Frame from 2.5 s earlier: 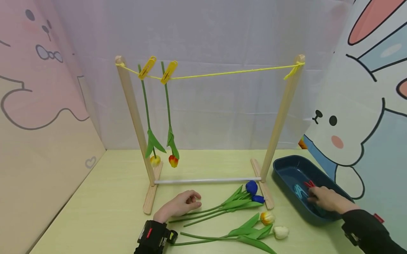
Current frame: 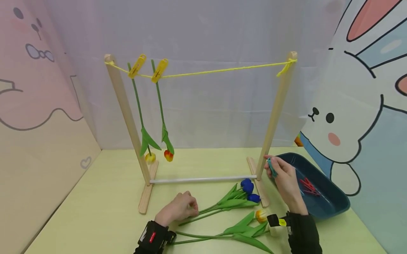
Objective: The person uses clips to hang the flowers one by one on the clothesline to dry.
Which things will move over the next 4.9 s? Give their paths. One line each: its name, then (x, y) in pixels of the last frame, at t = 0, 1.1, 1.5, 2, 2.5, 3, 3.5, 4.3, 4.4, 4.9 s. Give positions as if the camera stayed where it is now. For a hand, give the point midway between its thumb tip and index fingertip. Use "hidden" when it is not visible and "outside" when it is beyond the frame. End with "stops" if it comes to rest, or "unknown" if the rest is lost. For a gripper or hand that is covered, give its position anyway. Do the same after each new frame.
blue tulip: (214, 205) (209, 197) (203, 189) (196, 181) (194, 178) (196, 171) (195, 169) (195, 167) (193, 167) (187, 170)
left hand: (197, 215) (192, 203) (191, 198) (184, 190) (182, 185) (182, 179) (180, 176) (177, 170) stops

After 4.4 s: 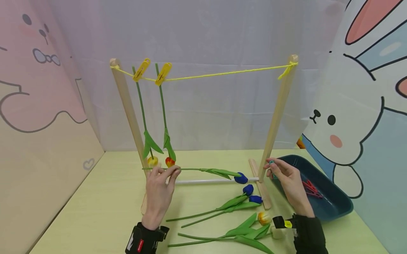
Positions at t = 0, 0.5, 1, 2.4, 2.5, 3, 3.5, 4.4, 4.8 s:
blue tulip: (195, 169) (189, 171) (184, 170) (175, 163) (176, 160) (185, 148) (188, 135) (188, 122) (189, 117)
teal clothespin: (272, 167) (271, 167) (271, 168) (265, 167) (263, 164) (256, 148) (244, 126) (224, 97) (212, 84)
left hand: (180, 171) (181, 171) (178, 170) (170, 161) (173, 158) (182, 145) (185, 133) (186, 117) (188, 114)
right hand: (267, 163) (267, 164) (267, 164) (267, 161) (265, 160) (259, 144) (247, 121) (227, 89) (216, 75)

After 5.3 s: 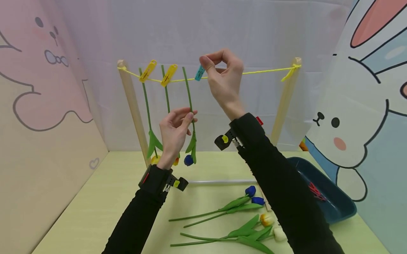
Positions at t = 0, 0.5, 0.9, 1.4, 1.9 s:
teal clothespin: (200, 72) (194, 72) (190, 74) stops
right hand: (201, 60) (196, 59) (193, 59) (190, 63) (197, 66)

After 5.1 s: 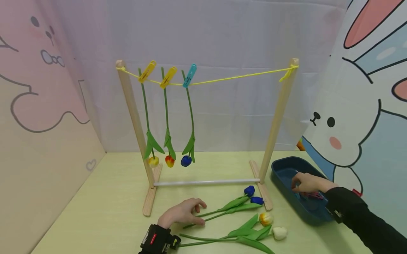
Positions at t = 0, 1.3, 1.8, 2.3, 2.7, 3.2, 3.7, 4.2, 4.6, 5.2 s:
teal clothespin: hidden (295, 187) (295, 188) (294, 188) (294, 185) (294, 181) (291, 172) (276, 171) (266, 175) (270, 174)
right hand: (291, 191) (292, 193) (293, 192) (291, 191) (289, 190) (292, 182) (289, 169) (274, 168) (262, 169) (267, 164)

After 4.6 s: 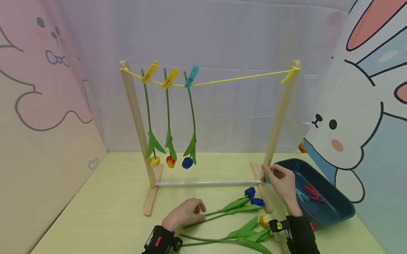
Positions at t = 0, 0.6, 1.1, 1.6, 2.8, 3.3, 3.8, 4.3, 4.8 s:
blue tulip: (214, 212) (214, 212) (214, 212) (214, 212) (206, 208) (205, 206) (204, 202) (204, 196) (205, 188)
teal clothespin: (267, 176) (271, 175) (272, 172) (271, 171) (280, 168) stops
left hand: (204, 216) (204, 216) (203, 216) (203, 217) (195, 211) (192, 208) (194, 206) (195, 198) (199, 187)
right hand: (263, 170) (268, 166) (272, 163) (271, 162) (278, 161) (282, 159) (280, 162) stops

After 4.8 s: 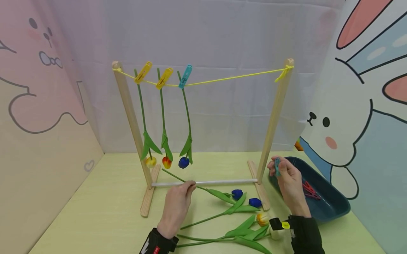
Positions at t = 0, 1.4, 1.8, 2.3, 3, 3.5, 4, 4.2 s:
blue tulip: (202, 188) (188, 173) (179, 169) (181, 171) (190, 163) (197, 155) (201, 150) (203, 145)
teal clothespin: (278, 167) (276, 167) (274, 167) (273, 166) (268, 160) (268, 150) (262, 139) (257, 131)
left hand: (195, 187) (183, 177) (175, 173) (176, 169) (188, 159) (195, 152) (197, 148) (200, 143)
right hand: (275, 161) (273, 161) (272, 160) (271, 159) (269, 155) (269, 147) (263, 134) (258, 126)

